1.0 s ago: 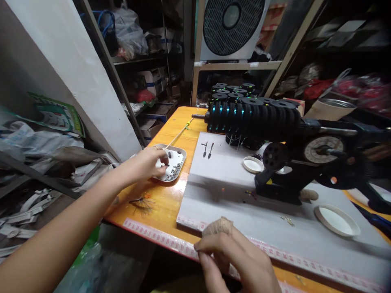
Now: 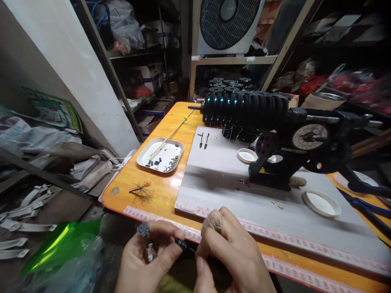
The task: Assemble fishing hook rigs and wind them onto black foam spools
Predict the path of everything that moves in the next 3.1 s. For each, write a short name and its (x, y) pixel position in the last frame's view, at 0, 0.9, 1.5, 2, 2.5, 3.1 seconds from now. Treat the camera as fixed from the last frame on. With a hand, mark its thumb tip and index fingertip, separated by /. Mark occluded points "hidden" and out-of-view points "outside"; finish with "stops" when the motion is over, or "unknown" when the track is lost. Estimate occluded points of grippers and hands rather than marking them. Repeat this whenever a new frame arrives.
small black cylindrical rig sinker: (182, 244) (183, 246) (183, 246) (186, 243) (188, 252) (184, 254)
bunch of gray rubber line stoppers: (144, 230) (145, 233) (145, 234) (146, 245) (148, 259) (142, 241)
right hand: (208, 250)/(212, 266) (209, 250)/(212, 268) (210, 251)/(212, 268) (198, 242)/(182, 239) (196, 253)/(182, 255) (193, 263)/(172, 250)

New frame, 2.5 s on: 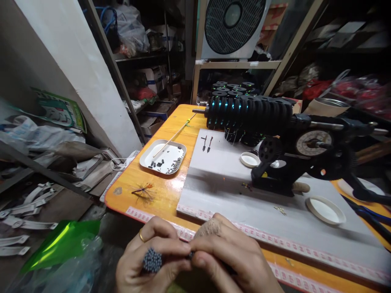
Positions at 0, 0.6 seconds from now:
bunch of gray rubber line stoppers: (152, 260) (146, 242)
right hand: (200, 256)/(185, 258) (197, 266)/(175, 252)

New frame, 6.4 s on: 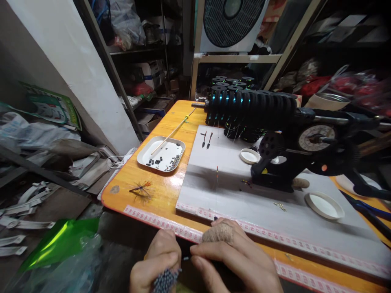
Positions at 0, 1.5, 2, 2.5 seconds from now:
small black cylindrical rig sinker: (216, 219) hidden (201, 178) (219, 138)
bunch of gray rubber line stoppers: (165, 282) hidden hidden (177, 179)
right hand: (202, 252)/(195, 255) (195, 229)/(192, 236) (242, 137)/(230, 132) (251, 230)/(230, 246)

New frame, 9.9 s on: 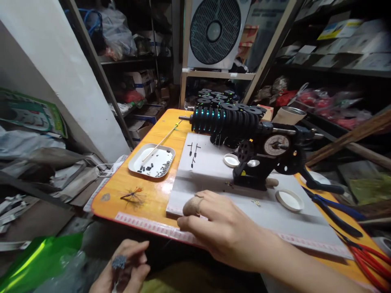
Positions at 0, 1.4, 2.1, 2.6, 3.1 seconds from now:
bunch of gray rubber line stoppers: hidden hidden hidden (106, 196) (119, 210)
orange-tipped bundle of wire threaders: (132, 195) (132, 195) (132, 195) (132, 195) (139, 207)
right hand: (190, 224)/(182, 233) (295, 164)/(323, 135) (189, 218)/(182, 226) (179, 221)/(171, 227) (180, 219)/(173, 225)

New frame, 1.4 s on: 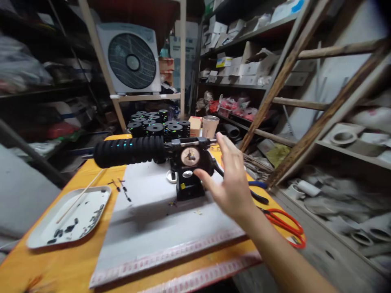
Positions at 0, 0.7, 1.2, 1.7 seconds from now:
right hand: (197, 173)/(204, 146) outside outside outside

